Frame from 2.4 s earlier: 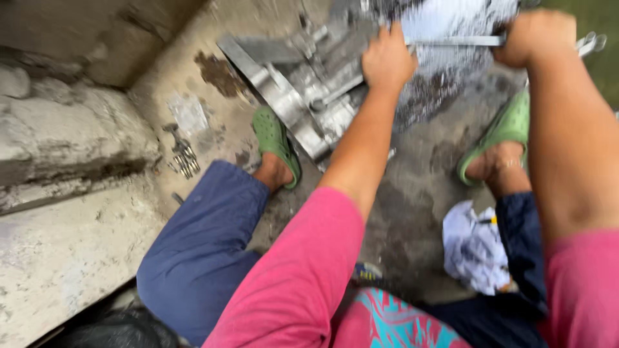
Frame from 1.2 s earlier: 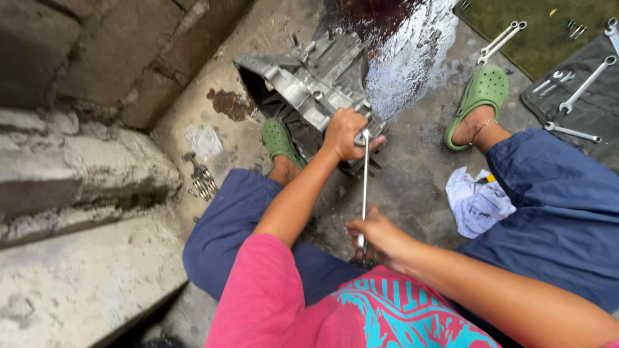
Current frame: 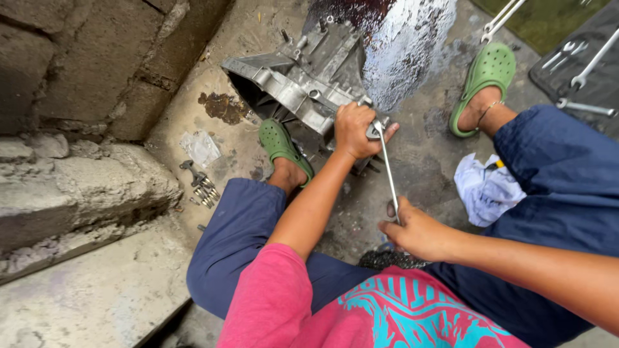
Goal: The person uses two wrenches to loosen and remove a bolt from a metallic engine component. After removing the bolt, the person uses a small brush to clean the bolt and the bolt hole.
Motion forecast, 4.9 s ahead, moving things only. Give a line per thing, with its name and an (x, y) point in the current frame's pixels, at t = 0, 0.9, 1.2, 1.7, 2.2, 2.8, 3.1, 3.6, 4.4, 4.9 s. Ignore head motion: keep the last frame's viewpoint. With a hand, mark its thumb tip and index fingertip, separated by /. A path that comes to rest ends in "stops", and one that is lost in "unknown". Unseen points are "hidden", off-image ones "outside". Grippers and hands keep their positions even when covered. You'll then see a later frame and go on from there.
silver combination wrench: (340, 110) (333, 81) (344, 79) (343, 109) (337, 111) (342, 114) (342, 112) (343, 105) (333, 80) (343, 94)
long silver combination wrench: (389, 174) (401, 22) (436, 60) (393, 174) (374, 185) (390, 182) (393, 174) (410, 153) (400, 16) (433, 121)
left hand: (395, 127)/(370, 129) (372, 39)/(353, 36) (398, 61)/(384, 52) (399, 134)/(375, 129) (390, 137)/(364, 130) (400, 132)/(376, 130) (386, 140)/(371, 128) (402, 115)/(377, 115) (369, 35)/(346, 32) (402, 92)/(386, 91)
right hand: (384, 228)/(390, 217) (428, 2)/outside (463, 82)/(479, 75) (388, 222)/(393, 213) (354, 231)/(365, 218) (387, 238)/(395, 223) (391, 234)/(405, 219) (425, 209)/(428, 197) (428, 7)/outside (461, 162)/(456, 161)

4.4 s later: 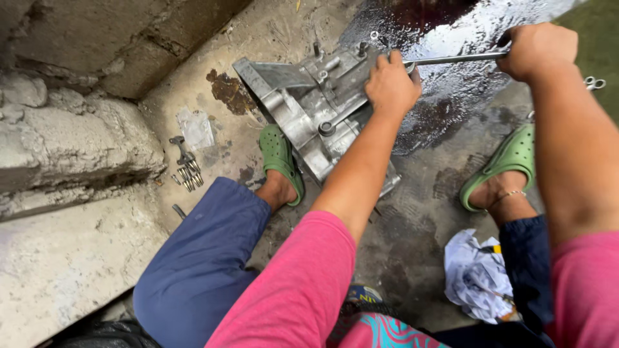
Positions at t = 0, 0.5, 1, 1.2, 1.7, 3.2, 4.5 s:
silver combination wrench: (362, 102) (368, 127) (352, 140) (355, 140) (366, 136) (370, 92) (354, 145)
long silver combination wrench: (460, 58) (453, 193) (384, 230) (388, 230) (431, 215) (482, 60) (376, 237)
left hand: (418, 68)/(394, 54) (431, 149)/(415, 140) (407, 181)/(381, 166) (408, 182)/(384, 168) (429, 170)/(402, 162) (425, 59)/(416, 49) (396, 197)/(381, 181)
right hand: (495, 59)/(503, 42) (467, 248)/(462, 243) (365, 279)/(371, 276) (368, 280)/(374, 275) (433, 279)/(431, 270) (540, 69)/(543, 69) (352, 283)/(375, 251)

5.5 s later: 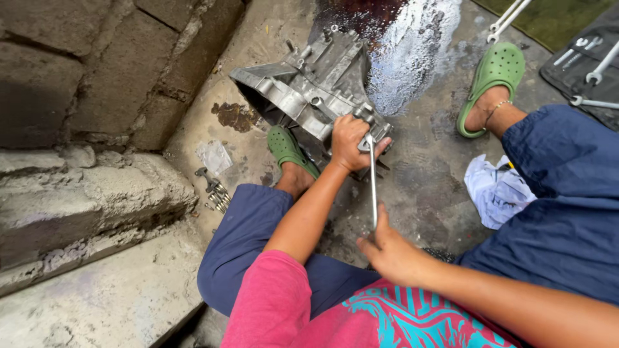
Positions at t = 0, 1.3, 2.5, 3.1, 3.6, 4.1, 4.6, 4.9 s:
silver combination wrench: (337, 121) (334, 88) (335, 113) (332, 118) stops
long silver combination wrench: (373, 188) (401, 25) (377, 175) (353, 195) (384, 192) (366, 191) (361, 184) (373, 188)
left hand: (390, 140)/(366, 139) (372, 41)/(353, 40) (390, 133)/(370, 122) (381, 146)/(360, 135) (397, 134)/(370, 136) (386, 147)/(364, 138) (381, 131)/(358, 134) (387, 144)/(364, 135)
right hand: (364, 240)/(387, 201) (430, 12)/(440, 6) (366, 223)/(372, 214) (329, 234)/(338, 226) (373, 237)/(380, 228) (344, 250)/(359, 235) (335, 245)/(355, 227) (362, 245)/(371, 228)

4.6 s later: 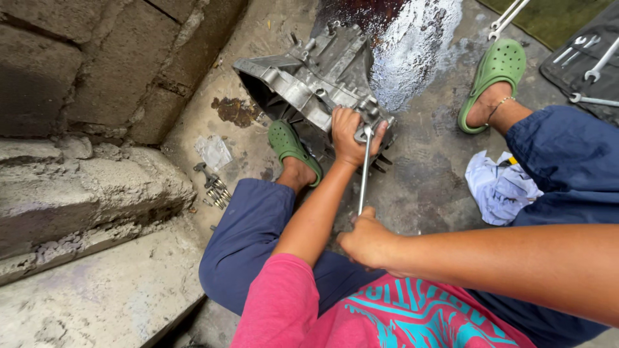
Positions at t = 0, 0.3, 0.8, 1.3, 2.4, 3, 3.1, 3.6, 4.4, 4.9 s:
silver combination wrench: (337, 110) (340, 112) (345, 108) (348, 109) (336, 87) (355, 109) (354, 127) (361, 129) (350, 143) (351, 142)
long silver combination wrench: (365, 176) (376, 182) (402, 165) (408, 159) (405, 24) (472, 103) (474, 123) (445, 161) (596, 137) (605, 35)
left hand: (386, 123)/(363, 126) (390, 136)/(368, 127) (404, 126)/(375, 125) (407, 118)/(377, 123) (376, 52)/(359, 55) (404, 99)/(394, 100) (405, 118)/(393, 122) (380, 117)/(372, 134) (351, 150)/(343, 141) (359, 142)/(352, 134)
right hand: (339, 237)/(358, 220) (364, 238)/(373, 222) (404, 220)/(409, 208) (419, 217)/(423, 205) (448, 10)/(463, 2) (508, 123)/(529, 125) (504, 140)/(525, 138) (481, 157)/(483, 152) (584, 140)/(584, 152) (576, 42)/(586, 35)

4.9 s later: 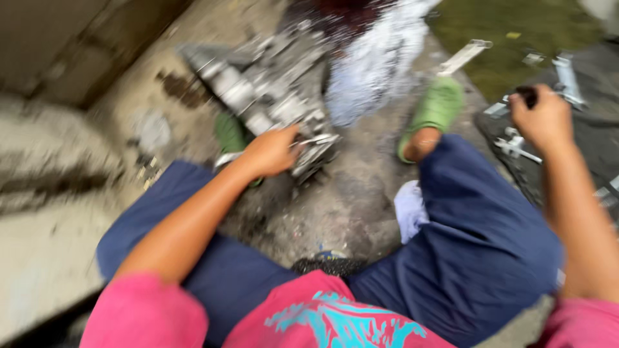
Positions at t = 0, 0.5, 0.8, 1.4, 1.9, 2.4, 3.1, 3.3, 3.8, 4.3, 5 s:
silver combination wrench: (295, 145) (310, 102) (306, 111) (304, 108) (302, 115) (307, 106) (293, 77) (293, 78) (298, 119) (294, 119) (314, 90)
long silver combination wrench: (527, 99) (506, 119) stops
grey metal gearbox housing: (271, 92) (270, 107) (274, 101) (276, 94) (275, 90) (277, 90) (270, 96) (270, 98) (273, 99) (273, 94) (274, 100)
left hand: (302, 147)/(298, 138) (296, 87)/(300, 71) (248, 53)/(238, 55) (247, 45)/(239, 50) (247, 45)/(238, 50) (250, 51)/(239, 52) (235, 56)/(228, 66) (236, 59)/(229, 69) (238, 51)/(232, 59) (240, 47)/(233, 57) (239, 58)/(234, 69)
right hand: (506, 97)/(516, 92) (318, 106)/(332, 103) (322, 110)/(332, 111) (312, 112)/(327, 118) (308, 119)/(321, 127) (311, 109)/(331, 118) (290, 65)/(313, 54) (297, 75)/(320, 53) (320, 140)/(310, 119) (310, 143)/(297, 115) (338, 62)/(334, 59)

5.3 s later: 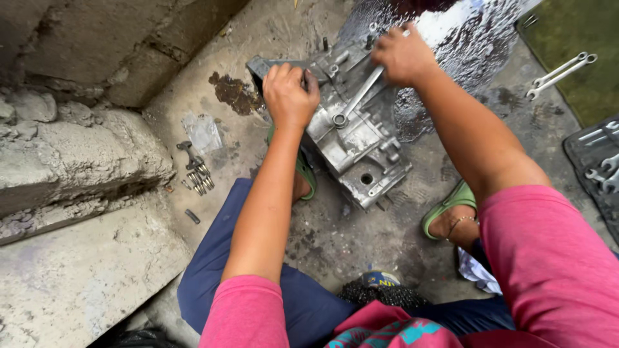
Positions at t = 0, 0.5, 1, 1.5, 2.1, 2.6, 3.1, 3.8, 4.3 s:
silver combination wrench: (367, 87) (370, 132) (362, 134) (358, 139) (359, 141) (381, 138) (380, 131) (368, 136) (383, 107)
left hand: (308, 71)/(301, 83) (310, 60)/(301, 66) (312, 56)/(304, 64) (313, 60)/(304, 67) (313, 65)/(304, 70) (312, 68)/(303, 75) (313, 68)/(306, 75) (312, 68)/(303, 75) (312, 74)/(304, 86)
right hand: (383, 68)/(377, 54) (387, 148)/(374, 126) (375, 165)/(359, 132) (373, 165)/(362, 132) (373, 175)/(361, 139) (406, 168)/(381, 134) (408, 156)/(383, 129) (398, 162)/(368, 131) (417, 83)/(400, 73)

